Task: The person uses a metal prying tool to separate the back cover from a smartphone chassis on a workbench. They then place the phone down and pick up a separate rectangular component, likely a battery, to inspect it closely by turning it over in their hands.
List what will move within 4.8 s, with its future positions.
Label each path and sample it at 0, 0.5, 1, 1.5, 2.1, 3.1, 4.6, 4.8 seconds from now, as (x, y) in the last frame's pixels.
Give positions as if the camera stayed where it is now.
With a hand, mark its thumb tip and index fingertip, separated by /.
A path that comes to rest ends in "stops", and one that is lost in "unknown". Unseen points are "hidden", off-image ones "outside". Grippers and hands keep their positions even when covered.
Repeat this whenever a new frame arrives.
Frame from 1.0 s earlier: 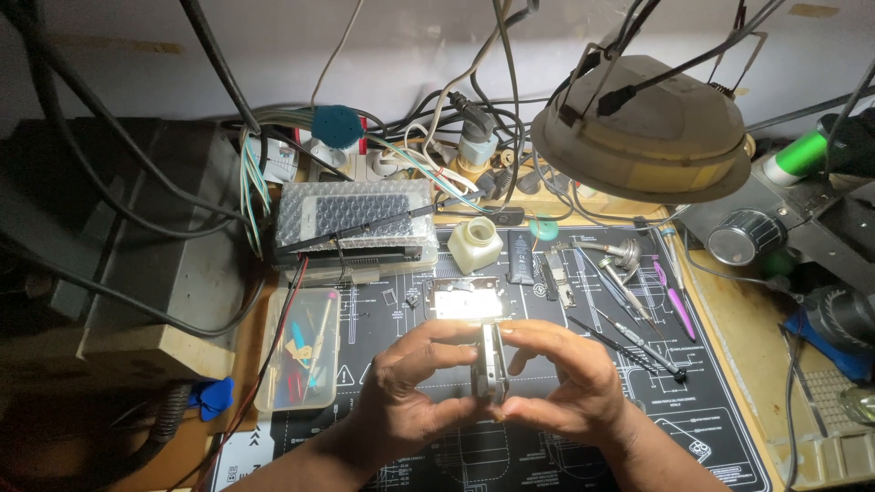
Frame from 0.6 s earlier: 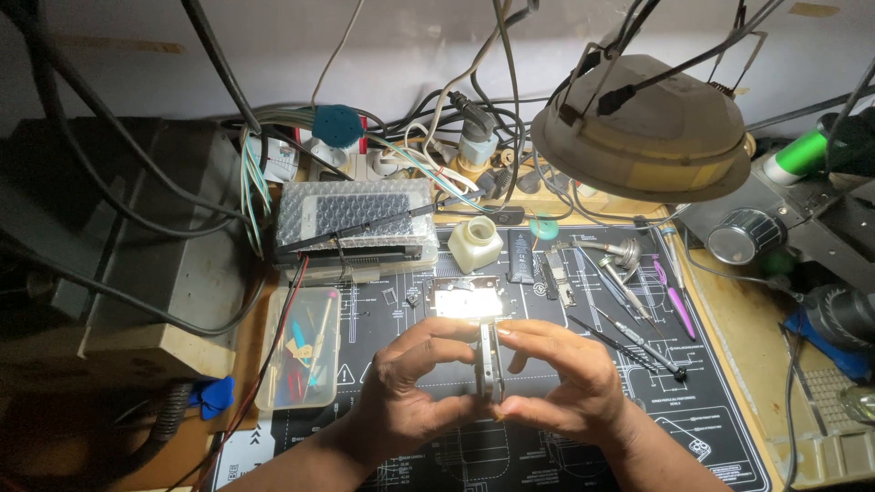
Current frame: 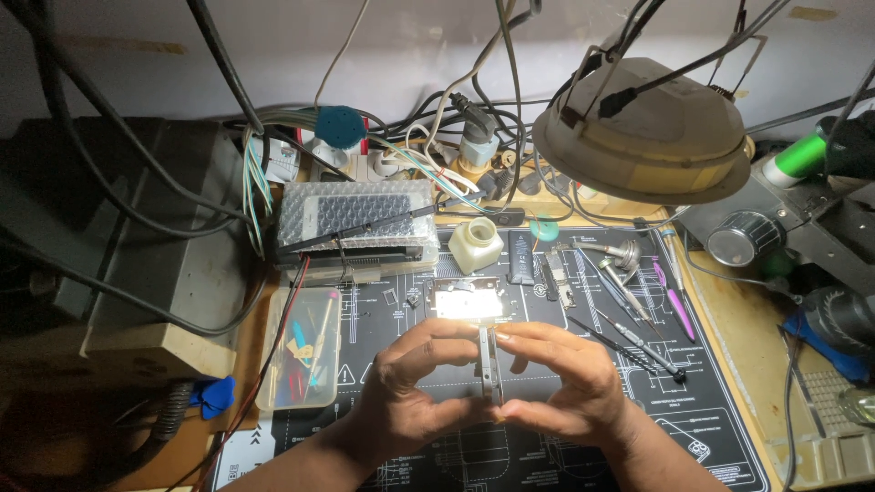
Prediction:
left hand: (497, 414)/(481, 359) (493, 411)/(479, 357) (490, 413)/(480, 360) (494, 414)/(481, 363) (492, 413)/(480, 356) (491, 414)/(484, 361) (494, 414)/(475, 348) (491, 413)/(470, 344)

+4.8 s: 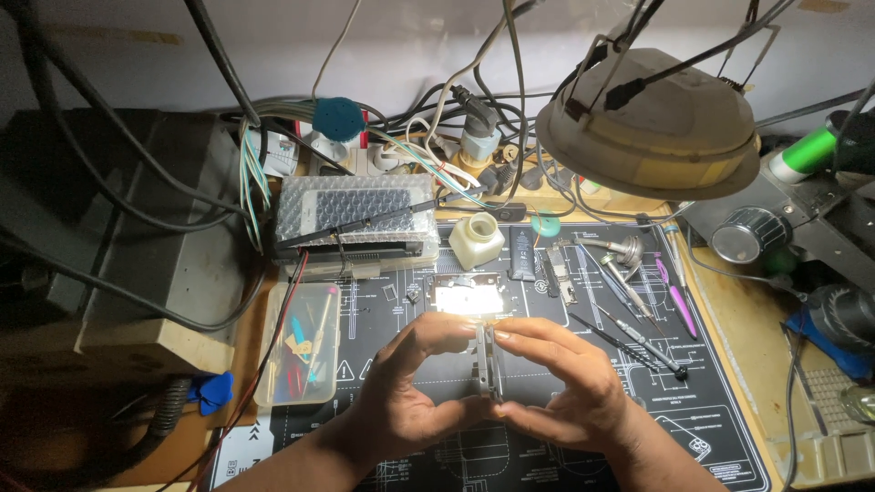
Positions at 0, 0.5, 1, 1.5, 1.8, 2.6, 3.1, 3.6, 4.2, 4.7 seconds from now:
silver smartphone chassis with cover: (485, 362) (486, 362) (486, 361) (487, 359) (486, 359) (486, 369) (489, 379) (493, 380) stops
left hand: (492, 411)/(470, 342) (492, 408)/(474, 343) (489, 409)/(476, 338) (491, 405)/(478, 337) (491, 404)/(478, 339) (497, 414)/(483, 332) (496, 436)/(471, 366) (494, 434)/(474, 377) (496, 442)/(475, 379) (499, 440)/(477, 374)
right hand: (497, 409)/(499, 338) (493, 409)/(500, 338) (496, 408)/(498, 336) (493, 407)/(499, 337) (493, 404)/(497, 336) (492, 409)/(505, 342) (496, 417)/(508, 347) (498, 428)/(505, 354) (501, 436)/(505, 353) (500, 437)/(505, 358)

